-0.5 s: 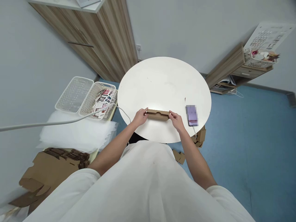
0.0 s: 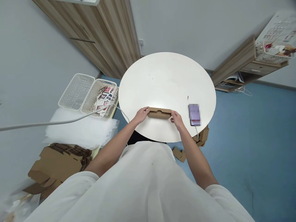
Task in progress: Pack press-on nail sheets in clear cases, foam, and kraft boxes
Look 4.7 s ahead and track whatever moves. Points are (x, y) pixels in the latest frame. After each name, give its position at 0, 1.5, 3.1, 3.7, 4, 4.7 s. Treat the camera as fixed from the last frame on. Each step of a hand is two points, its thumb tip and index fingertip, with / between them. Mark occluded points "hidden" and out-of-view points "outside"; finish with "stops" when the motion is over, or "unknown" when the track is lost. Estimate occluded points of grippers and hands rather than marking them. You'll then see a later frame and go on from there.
folded brown kraft box: (160, 113) (154, 114) (165, 131) (212, 155) (220, 149) hidden
left hand: (149, 110)/(150, 108) (146, 117)/(145, 108) (159, 131)/(159, 121) (210, 157)/(206, 143) (221, 151)/(210, 136) (222, 151)/(218, 137)
right hand: (172, 111)/(170, 111) (162, 120)/(165, 115) unknown

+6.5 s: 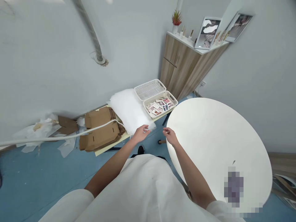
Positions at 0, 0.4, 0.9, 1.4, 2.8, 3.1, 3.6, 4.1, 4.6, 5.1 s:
pink press-on nail sheet: hidden hidden hidden hidden (156, 112) (155, 113) (156, 109) (155, 119) (177, 142) (197, 152)
left hand: (150, 130)/(149, 126) (149, 122)/(149, 118) (157, 115)/(158, 112) (155, 116)/(154, 113) (153, 115)/(154, 113) (153, 115)/(154, 112) (151, 109)/(151, 108) (150, 118)/(150, 118) (175, 136)/(176, 135) (196, 150)/(194, 149)
right hand: (164, 131)/(163, 129) (159, 122)/(160, 119) (159, 112)/(157, 112) (156, 115)/(155, 114) (155, 114)/(158, 111) (157, 113)/(158, 111) (158, 107)/(159, 105) (158, 118)/(160, 116) (182, 140)/(182, 137) (203, 159)/(202, 159)

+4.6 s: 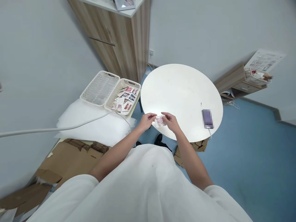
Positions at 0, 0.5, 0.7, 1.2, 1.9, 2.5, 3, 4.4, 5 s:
pink press-on nail sheet: (160, 121) (179, 117) (182, 115) (181, 117) (162, 109) (150, 107) (150, 106) (148, 100) (148, 100)
left hand: (156, 117)/(157, 116) (177, 116)/(175, 116) (179, 116)/(176, 117) (178, 115)/(177, 116) (158, 112)/(157, 111) (148, 112)/(147, 106) (147, 114)/(148, 110) (146, 108)/(146, 103) (145, 122)/(143, 117)
right hand: (163, 117)/(161, 114) (184, 119)/(184, 119) (185, 118)/(185, 116) (184, 115)/(181, 111) (164, 115)/(163, 109) (152, 112)/(152, 108) (150, 115)/(151, 112) (148, 110)/(149, 105) (154, 121)/(152, 118)

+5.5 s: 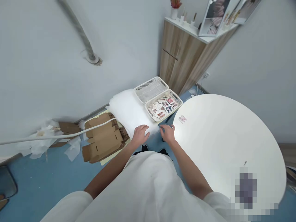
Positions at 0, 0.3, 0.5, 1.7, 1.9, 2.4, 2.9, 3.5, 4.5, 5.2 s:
clear hinged plastic case: hidden hidden hidden hidden hidden (145, 100) (154, 111) (179, 141) (212, 161) (217, 159)
left hand: (149, 133)/(150, 128) (138, 130)/(139, 126) (139, 125)/(140, 121) (143, 103)/(143, 100) (142, 104)/(143, 100) (143, 104)/(143, 101) (150, 109)/(152, 109) (175, 141)/(173, 139) (207, 160)/(206, 158) (216, 155)/(212, 156)
right hand: (161, 128)/(159, 127) (152, 122)/(151, 121) (152, 119)/(152, 118) (145, 103)/(146, 104) (145, 102)/(146, 103) (147, 99)/(147, 99) (159, 108)/(156, 109) (183, 146)/(182, 143) (216, 168)/(217, 164) (218, 166)/(224, 163)

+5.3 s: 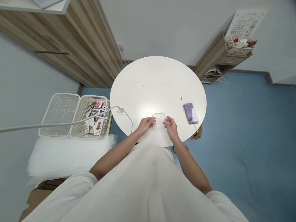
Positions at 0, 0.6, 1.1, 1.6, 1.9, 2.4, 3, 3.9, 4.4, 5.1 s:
left hand: (155, 118)/(157, 119) (154, 129)/(151, 113) (155, 131)/(154, 116) (156, 132)/(154, 117) (156, 132)/(155, 116) (155, 129)/(155, 120) (153, 130)/(153, 123) (154, 131)/(153, 125) (155, 126)/(155, 120) (155, 127)/(152, 121)
right hand: (165, 121)/(166, 117) (164, 122)/(166, 120) (161, 130)/(165, 122) (160, 131)/(162, 122) (162, 129)/(164, 121) (166, 121)/(166, 119) (168, 117)/(166, 115) (161, 130)/(162, 126) (162, 126)/(163, 120) (163, 128)/(165, 121)

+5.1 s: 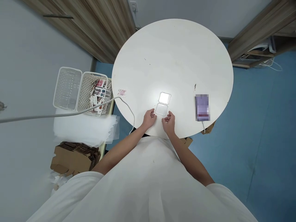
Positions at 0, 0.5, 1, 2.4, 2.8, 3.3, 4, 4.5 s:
pink press-on nail sheet: (122, 93) (122, 93) (123, 93) (161, 112) (162, 110) (163, 109) (160, 114) (162, 119)
clear hinged plastic case: (163, 104) (163, 104) (163, 104) (163, 104) (163, 104) (164, 104) (160, 109) (163, 113)
left hand: (156, 117)/(154, 110) (127, 104)/(127, 100) (122, 98)/(123, 87) (156, 116)/(160, 107) (157, 114)/(161, 105) (157, 114)/(161, 106) (158, 116)/(157, 113) (158, 117)/(161, 115)
right hand: (164, 119)/(169, 112) (141, 111)/(142, 104) (129, 100)/(131, 91) (164, 119)/(167, 109) (165, 116)/(167, 107) (165, 116)/(168, 106) (166, 119)/(166, 112) (169, 118)/(169, 115)

